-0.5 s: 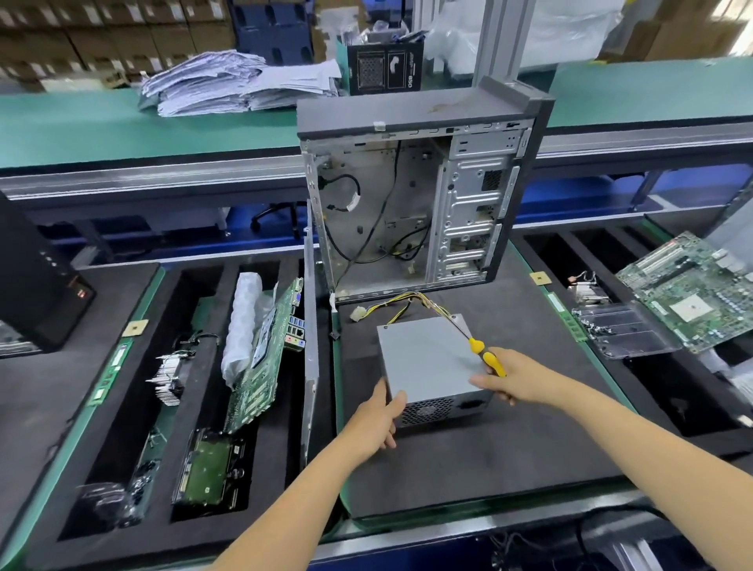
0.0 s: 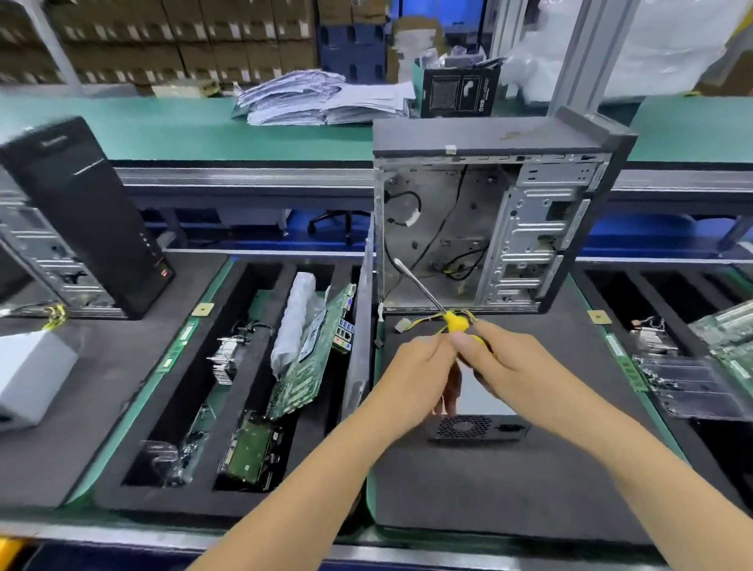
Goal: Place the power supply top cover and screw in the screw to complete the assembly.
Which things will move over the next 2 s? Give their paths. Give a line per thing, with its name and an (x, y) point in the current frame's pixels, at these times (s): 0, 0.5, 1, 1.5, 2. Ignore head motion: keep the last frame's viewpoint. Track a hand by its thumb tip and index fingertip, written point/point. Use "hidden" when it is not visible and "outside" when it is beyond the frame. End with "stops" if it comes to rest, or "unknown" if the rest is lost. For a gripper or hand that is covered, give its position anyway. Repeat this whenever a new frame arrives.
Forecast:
yellow-handled screwdriver: (448, 316) (71, 327) outside outside outside
left hand: (453, 336)/(465, 374) (71, 331)/(114, 355) outside outside outside
right hand: (456, 333)/(469, 364) (69, 337)/(95, 369) outside outside outside

